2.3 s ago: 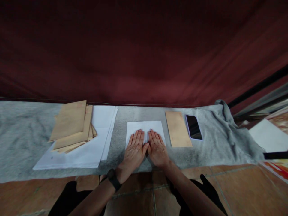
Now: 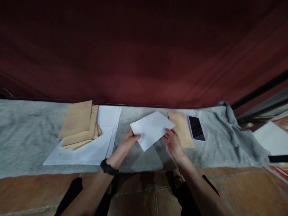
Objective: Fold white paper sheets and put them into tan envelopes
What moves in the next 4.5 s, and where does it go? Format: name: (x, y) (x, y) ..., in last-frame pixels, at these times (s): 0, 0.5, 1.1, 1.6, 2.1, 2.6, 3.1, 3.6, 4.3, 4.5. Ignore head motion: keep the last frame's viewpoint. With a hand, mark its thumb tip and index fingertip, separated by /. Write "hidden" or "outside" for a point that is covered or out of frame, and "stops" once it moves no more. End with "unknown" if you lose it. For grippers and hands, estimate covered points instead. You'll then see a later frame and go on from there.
folded white paper sheet: (152, 129) (146, 130) (146, 134) stops
right hand: (166, 129)/(166, 128) (162, 136)/(164, 135) (165, 140)/(163, 134) (148, 145)/(148, 134) (151, 144)/(155, 132) (154, 144)/(161, 132) (154, 145)/(162, 132) (153, 141)/(155, 130) (147, 136)/(148, 128) (148, 135)/(148, 127)

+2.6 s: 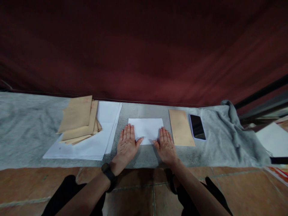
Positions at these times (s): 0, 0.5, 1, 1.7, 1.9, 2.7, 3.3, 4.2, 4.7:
left hand: (142, 138)/(132, 127) (138, 137)/(129, 127) (146, 141)/(145, 128) (146, 137)/(149, 127) (145, 134)/(145, 124) (138, 130)/(134, 121) (136, 129)/(131, 120) (143, 130)/(141, 121) (143, 130)/(141, 121)
right hand: (154, 142)/(161, 129) (154, 142)/(162, 130) (153, 139)/(155, 127) (147, 134)/(148, 126) (148, 132)/(149, 124) (154, 132)/(160, 123) (154, 132)/(162, 124) (148, 130)/(152, 121) (148, 130)/(152, 121)

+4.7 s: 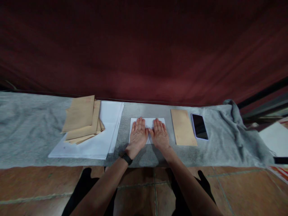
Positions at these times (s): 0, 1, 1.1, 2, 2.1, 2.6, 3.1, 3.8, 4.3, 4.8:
left hand: (145, 129)/(143, 121) (142, 128)/(136, 120) (141, 128)/(135, 120) (149, 134)/(146, 124) (149, 134)/(145, 124) (148, 135)/(143, 124) (148, 135)/(143, 124) (140, 125)/(138, 117) (138, 127)/(137, 124) (132, 127)/(132, 128)
right hand: (150, 130)/(154, 121) (155, 130)/(162, 121) (156, 130)/(162, 121) (152, 135)/(153, 126) (153, 135)/(154, 125) (156, 134)/(159, 124) (159, 133)/(161, 124) (157, 134)/(156, 125) (158, 137)/(156, 128) (159, 138)/(155, 128)

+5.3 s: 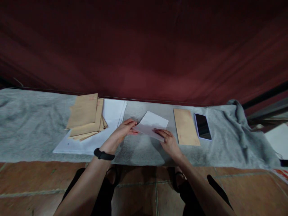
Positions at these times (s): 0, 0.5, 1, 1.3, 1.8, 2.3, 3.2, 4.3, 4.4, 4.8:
left hand: (137, 124)/(136, 124) (142, 126)/(143, 125) (143, 128)/(144, 127) (144, 128)/(144, 125) (143, 128)/(143, 123) (159, 140)/(157, 128) (154, 138)/(147, 125) (151, 141)/(149, 127) (152, 140)/(148, 127) (150, 139)/(144, 127)
right hand: (161, 138)/(154, 131) (165, 132)/(164, 130) (166, 132)/(170, 122) (166, 133)/(169, 123) (165, 133)/(166, 125) (156, 142)/(156, 130) (161, 134)/(164, 125) (152, 146)/(158, 133) (152, 146)/(159, 133) (156, 146)/(165, 132)

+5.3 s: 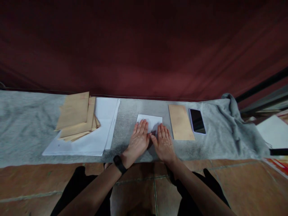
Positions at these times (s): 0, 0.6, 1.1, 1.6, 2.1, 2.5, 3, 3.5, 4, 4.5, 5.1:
left hand: (148, 134)/(148, 123) (149, 130)/(149, 120) (147, 127)/(143, 117) (144, 126)/(140, 116) (143, 125)/(138, 116) (151, 128)/(153, 119) (151, 128)/(153, 118) (151, 127)/(151, 118) (146, 125)/(142, 116) (142, 124)/(138, 115) (148, 128)/(146, 118)
right hand: (152, 137)/(157, 126) (150, 131)/(152, 123) (151, 130)/(157, 120) (152, 130)/(161, 120) (154, 129)/(162, 120) (151, 127)/(154, 119) (151, 126)/(154, 118) (153, 126)/(157, 119) unknown

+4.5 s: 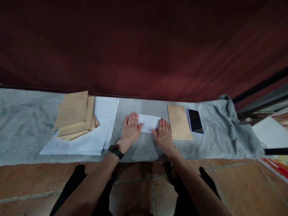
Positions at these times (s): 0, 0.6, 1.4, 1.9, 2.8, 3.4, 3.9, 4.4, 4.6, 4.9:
folded white paper sheet: (148, 124) (148, 124) (147, 124) (147, 124) (148, 125) (149, 124) (149, 113) (145, 125) (144, 129) (145, 130)
left hand: (141, 124)/(137, 115) (147, 127)/(145, 117) (159, 148)/(160, 134) (161, 152)/(161, 137) (161, 153)/(161, 137) (160, 155)/(161, 139) (151, 142)/(158, 134) (154, 138)/(158, 129) (156, 138)/(156, 128) (156, 137)/(152, 126)
right hand: (152, 131)/(160, 120) (153, 135)/(160, 124) (153, 130)/(152, 124) (153, 126)/(153, 119) (156, 121)/(156, 116) (158, 120)/(159, 118) (159, 120)/(157, 119) (157, 135)/(153, 135) (156, 137)/(151, 137) (155, 137)/(153, 137)

